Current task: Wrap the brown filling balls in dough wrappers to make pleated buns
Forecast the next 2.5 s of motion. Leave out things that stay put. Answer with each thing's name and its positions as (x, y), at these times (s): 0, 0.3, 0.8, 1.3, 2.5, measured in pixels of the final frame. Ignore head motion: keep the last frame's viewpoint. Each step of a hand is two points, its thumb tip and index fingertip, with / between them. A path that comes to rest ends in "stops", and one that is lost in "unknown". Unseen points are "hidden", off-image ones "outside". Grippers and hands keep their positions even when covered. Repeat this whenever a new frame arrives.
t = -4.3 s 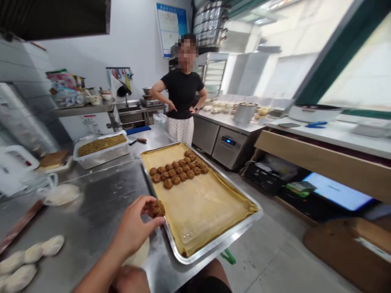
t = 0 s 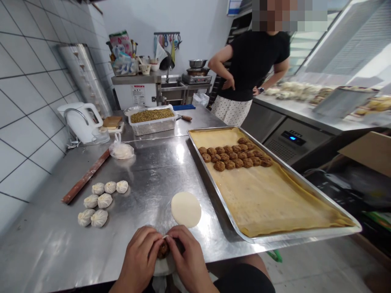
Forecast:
left hand: (158, 241)/(164, 239) (159, 241)/(166, 238) (158, 243)/(164, 242) (158, 246)/(166, 237) (159, 249)/(166, 243)
right hand: (169, 235)/(164, 240) (168, 239)/(161, 241) (168, 238)/(165, 244) (167, 241)/(162, 244) (167, 250)/(159, 247)

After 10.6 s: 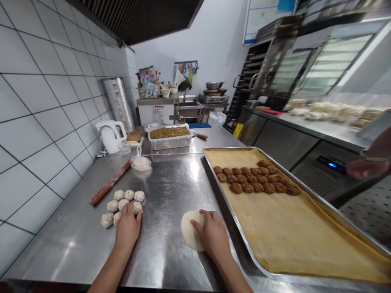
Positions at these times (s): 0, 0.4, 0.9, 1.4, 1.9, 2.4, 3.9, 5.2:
round dough wrapper: (193, 230) (178, 259) (176, 253) (175, 252) (175, 252) (175, 252) (176, 259) (175, 262)
left hand: (138, 209)/(134, 202) (168, 252)/(164, 232) (179, 268)/(178, 265) (180, 272)/(180, 275) (179, 268)/(180, 272) (179, 261)/(181, 270) (181, 259)/(182, 259) (182, 261)/(182, 270)
right hand: (198, 220)/(201, 213) (183, 245)/(184, 249) (193, 273)/(185, 255) (186, 274)/(180, 258) (183, 273)/(178, 258) (184, 272)/(179, 259) (183, 276)/(183, 267) (185, 265)/(181, 258)

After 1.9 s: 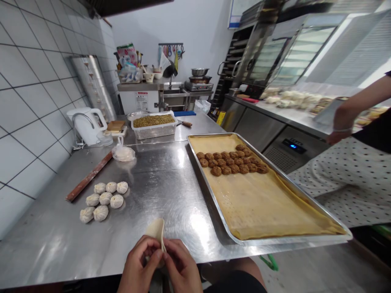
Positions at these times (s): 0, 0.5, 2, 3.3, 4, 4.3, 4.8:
round dough wrapper: (156, 234) (156, 235) (157, 241) (156, 243) (154, 250) stops
left hand: (161, 248)/(162, 251) (161, 242)/(163, 249) (162, 240)/(164, 239) (164, 241)/(165, 248) stops
right hand: (164, 252)/(160, 239) (165, 251)/(161, 240) (164, 255)/(165, 246) (166, 244)/(164, 238) (162, 244)/(157, 237) (162, 245)/(157, 237) (159, 246)/(156, 238)

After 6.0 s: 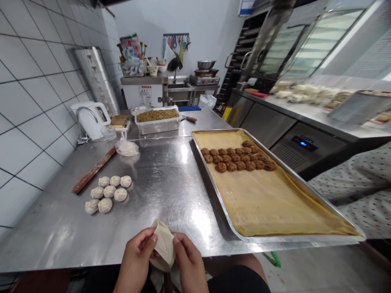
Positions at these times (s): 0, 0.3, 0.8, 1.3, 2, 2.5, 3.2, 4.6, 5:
round dough wrapper: (159, 243) (160, 245) (157, 245) (159, 242) (137, 222) (163, 248) (161, 235) hidden (171, 236)
round dough wrapper: (167, 247) (166, 248) (168, 246) (167, 236) (182, 208) (189, 207) stops
brown filling ball: (221, 167) (221, 167) (221, 167) (221, 167) (221, 167) (221, 167) (221, 167) (242, 180) (170, 212)
left hand: (160, 232)/(161, 227) (161, 234)/(162, 232) (158, 230)/(161, 229) (160, 231)/(161, 227) (133, 214)/(132, 210) (160, 237)/(163, 233) (154, 262)/(163, 255) (244, 185)/(245, 175) (169, 219)/(168, 201)
right hand: (173, 236)/(165, 235) (167, 232)/(162, 233) (175, 232)/(170, 232) (169, 233)/(166, 229) (195, 204)/(193, 202) (167, 233)/(165, 241) (175, 218)/(169, 212) unknown

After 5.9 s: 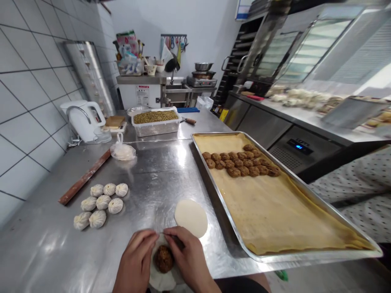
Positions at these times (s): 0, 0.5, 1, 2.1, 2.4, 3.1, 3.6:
round dough wrapper: (162, 272) (167, 274) (167, 277) (171, 270) (171, 279) (167, 279) (167, 279)
brown filling ball: (163, 259) (165, 263) (168, 263) (170, 267) (170, 269) hidden hidden
left hand: (153, 248)/(160, 237) (160, 254)/(164, 256) (163, 253)/(168, 252) (164, 259)/(172, 258) (166, 260)/(174, 260) (167, 262)/(174, 261) (165, 260)/(171, 263)
right hand: (169, 235)/(162, 234) (172, 246)/(169, 242) (173, 246)/(170, 254) (175, 266)/(171, 255) (176, 257)/(170, 258) (175, 268)/(168, 256) (172, 273)/(168, 256)

